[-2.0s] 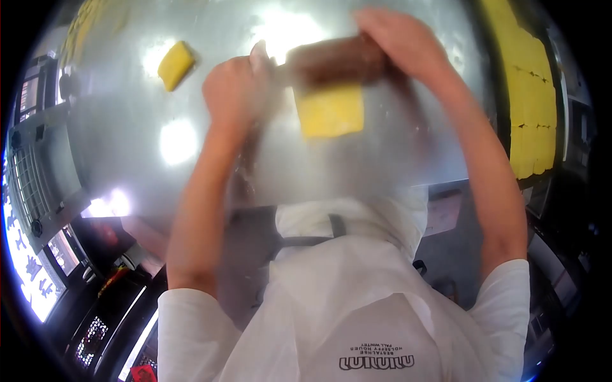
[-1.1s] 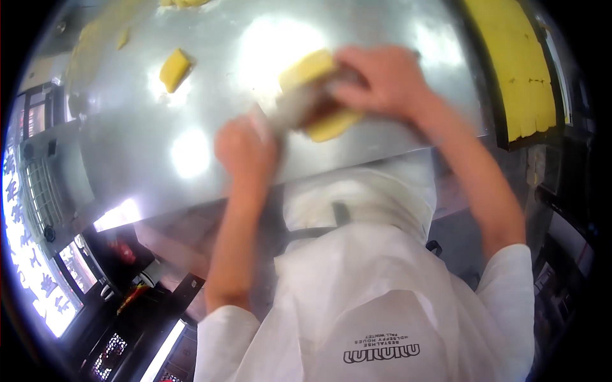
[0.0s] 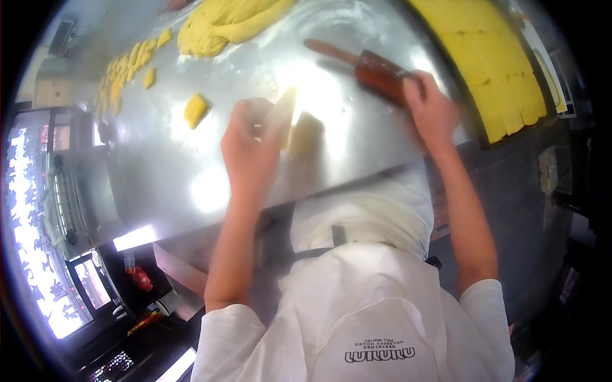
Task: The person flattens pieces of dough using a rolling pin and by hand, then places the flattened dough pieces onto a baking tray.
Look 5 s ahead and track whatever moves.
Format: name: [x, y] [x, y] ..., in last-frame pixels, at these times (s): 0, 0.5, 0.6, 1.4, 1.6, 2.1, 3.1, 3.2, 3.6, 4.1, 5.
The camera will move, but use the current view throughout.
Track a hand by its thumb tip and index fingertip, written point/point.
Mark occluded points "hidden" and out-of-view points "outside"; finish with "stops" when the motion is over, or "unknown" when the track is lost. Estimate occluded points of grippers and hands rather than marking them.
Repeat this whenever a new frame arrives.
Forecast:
brown wooden rolling pin: [384, 74] [381, 75] [381, 74] [383, 81] [382, 75] [382, 76] [377, 92] [377, 92] [373, 93] [373, 90] [375, 85]
flat yellow dough sheet: [281, 117] [312, 133] [311, 133] [300, 135] stops
left hand: [285, 116]/[272, 112] [352, 132]/[316, 94] [353, 130]/[327, 97] [372, 146]/[337, 107] [373, 146]/[339, 108] [375, 146]/[343, 109] [353, 135]/[326, 106] [353, 135]/[326, 106] unknown
right hand: [404, 82]/[414, 77] [403, 83]/[413, 76] [404, 85]/[413, 77] [409, 83]/[413, 72] [409, 82]/[413, 72] [407, 83]/[413, 74] [397, 99]/[414, 96] [396, 99]/[414, 96] [395, 100]/[414, 99] [395, 95]/[412, 92] [382, 106]/[406, 76]

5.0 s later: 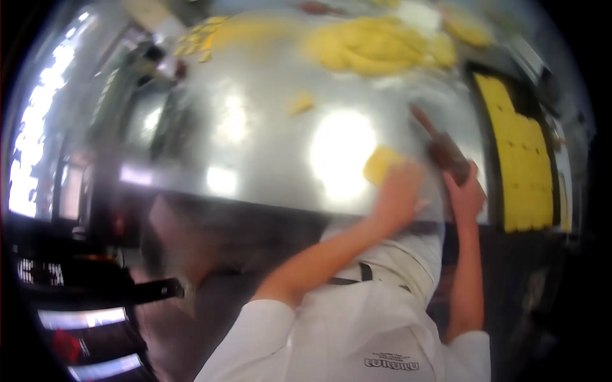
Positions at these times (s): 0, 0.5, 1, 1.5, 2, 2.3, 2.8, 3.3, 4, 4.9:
brown wooden rolling pin: [447, 158] [402, 164] [454, 149] [458, 158] [455, 160] [452, 163] [441, 172] [458, 166] [416, 179] [410, 169]
flat yellow dough sheet: [388, 169] [388, 169] [394, 174] [419, 149] [406, 173] [407, 172] [407, 172] [411, 172] stops
left hand: [426, 201]/[421, 168] [346, 132]/[341, 124] [377, 157]/[366, 144] [415, 159]/[414, 148] [389, 204]/[404, 171] [389, 192]/[394, 153] [391, 161]/[376, 144] [424, 174]/[411, 139] [374, 154]/[368, 152] [381, 152]/[365, 163]
right hand: [447, 174]/[469, 160] [409, 187]/[424, 164] [456, 166]/[471, 158] [456, 180]/[475, 167] [453, 181]/[473, 169] [455, 183]/[470, 174] [442, 192]/[442, 190] [457, 190]/[476, 176] [430, 191]/[438, 173] [422, 173]/[431, 156]

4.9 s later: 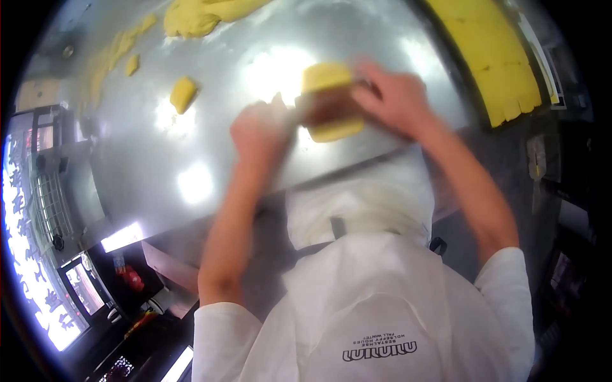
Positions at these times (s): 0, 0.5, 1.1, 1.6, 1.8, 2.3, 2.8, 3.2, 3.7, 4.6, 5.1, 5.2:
brown wooden rolling pin: [332, 105] [385, 62] [384, 62] [308, 126] [289, 101] [290, 115] [326, 50] [332, 45] stops
flat yellow dough sheet: [332, 102] [332, 102] [301, 116] [290, 126] [290, 126] [290, 126] [290, 126] [290, 126] [288, 126] [288, 123] [282, 131] [283, 130]
left hand: [284, 101]/[275, 123] [302, 77]/[290, 60] [269, 118]/[260, 112] [206, 137]/[206, 132] [222, 121]/[221, 128] [224, 137]/[224, 143] [237, 142]/[218, 123] [232, 146]/[226, 125] [259, 116]/[251, 117] [244, 141]/[236, 128] [252, 164]/[247, 148] [253, 165]/[247, 148]
right hand: [352, 102]/[357, 73] [417, 59]/[417, 56] [415, 66]/[417, 61] [319, 141]/[321, 103] [285, 92]/[295, 79] [283, 122]/[290, 90] [333, 57]/[347, 47] [357, 76]/[366, 52] [300, 122]/[292, 100] [269, 149]/[257, 118] [281, 122]/[275, 108] [280, 130]/[276, 116]

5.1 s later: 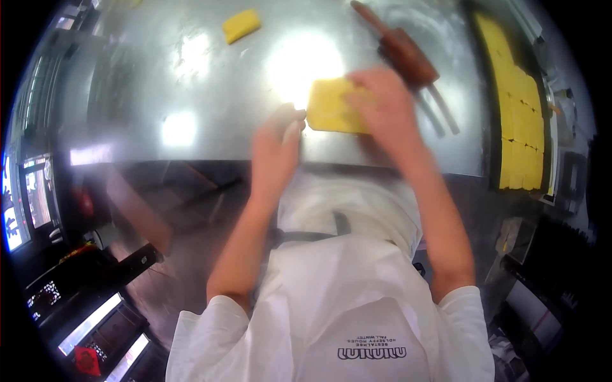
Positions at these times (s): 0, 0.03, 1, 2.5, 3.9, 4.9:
flat yellow dough sheet: [343, 106] [343, 106] [348, 105] [347, 106] [419, 158] [519, 62]
left hand: [295, 124]/[291, 107] [295, 125]/[291, 107] [382, 148]/[373, 102] [305, 131]/[298, 107] [414, 144]/[408, 127] [529, 48]/[522, 44]
right hand: [350, 97]/[353, 81] [345, 104]/[348, 89] [397, 113]/[399, 95] [369, 136]/[397, 94] [458, 139]/[430, 129] [529, 73]/[525, 78]

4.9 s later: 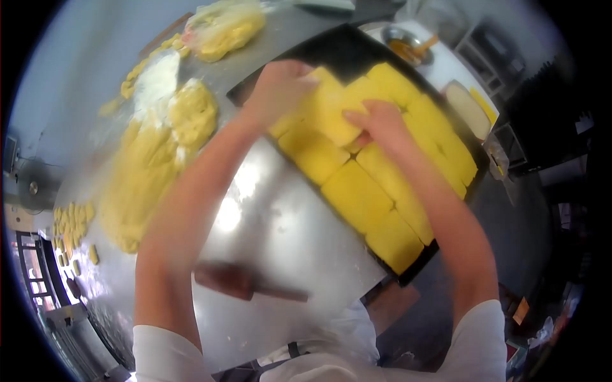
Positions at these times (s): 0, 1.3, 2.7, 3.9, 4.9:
brown wooden rolling pin: [226, 280] [226, 280] [226, 280] [238, 275] [296, 269]
flat yellow dough sheet: [330, 105] [334, 73] [329, 75] stops
small thick yellow dough piece: [144, 301] [144, 301] [144, 301] [144, 301] [167, 247]
left hand: [318, 80]/[311, 80] [322, 60]/[318, 46] [340, 108]/[337, 79] [188, 317]/[169, 305] [181, 250]/[169, 246]
right hand: [346, 113]/[350, 119] [359, 70]/[366, 69] [370, 68]/[366, 52] [261, 291]/[242, 266] [301, 296]/[314, 266]

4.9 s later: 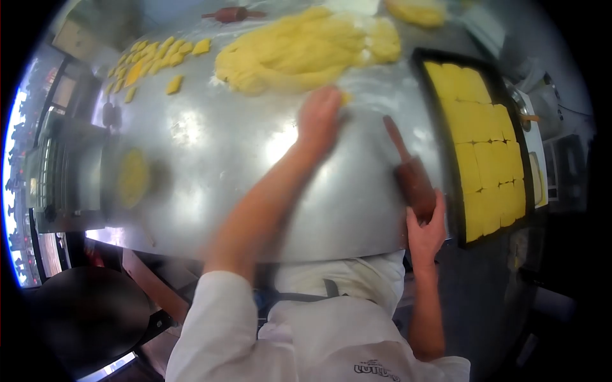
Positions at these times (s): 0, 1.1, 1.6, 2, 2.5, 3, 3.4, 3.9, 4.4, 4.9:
brown wooden rolling pin: [417, 186] [417, 182] [413, 182] [359, 199] [336, 184] [357, 168] [421, 176] [416, 178] [410, 181] [403, 182]
small thick yellow dough piece: [337, 98] [341, 203] [336, 202] [331, 200] [331, 200] [331, 200] [349, 199] [349, 117] [352, 213] [334, 218]
left hand: [340, 112]/[335, 100] [355, 215]/[350, 174] [373, 212]/[350, 169] [284, 177]/[279, 163] [293, 172]/[281, 184] [302, 155]/[296, 151] [341, 186]/[330, 173] [345, 135]/[345, 120] [351, 232]/[354, 183] [376, 220]/[355, 174]
right hand: [410, 210]/[437, 188] [416, 205]/[441, 185] [411, 205]/[437, 185] [367, 217]/[381, 186] [343, 187]/[357, 157] [379, 158]/[386, 143] [432, 191]/[442, 183] [426, 194]/[438, 184] [417, 197]/[432, 185] [403, 203]/[428, 184]

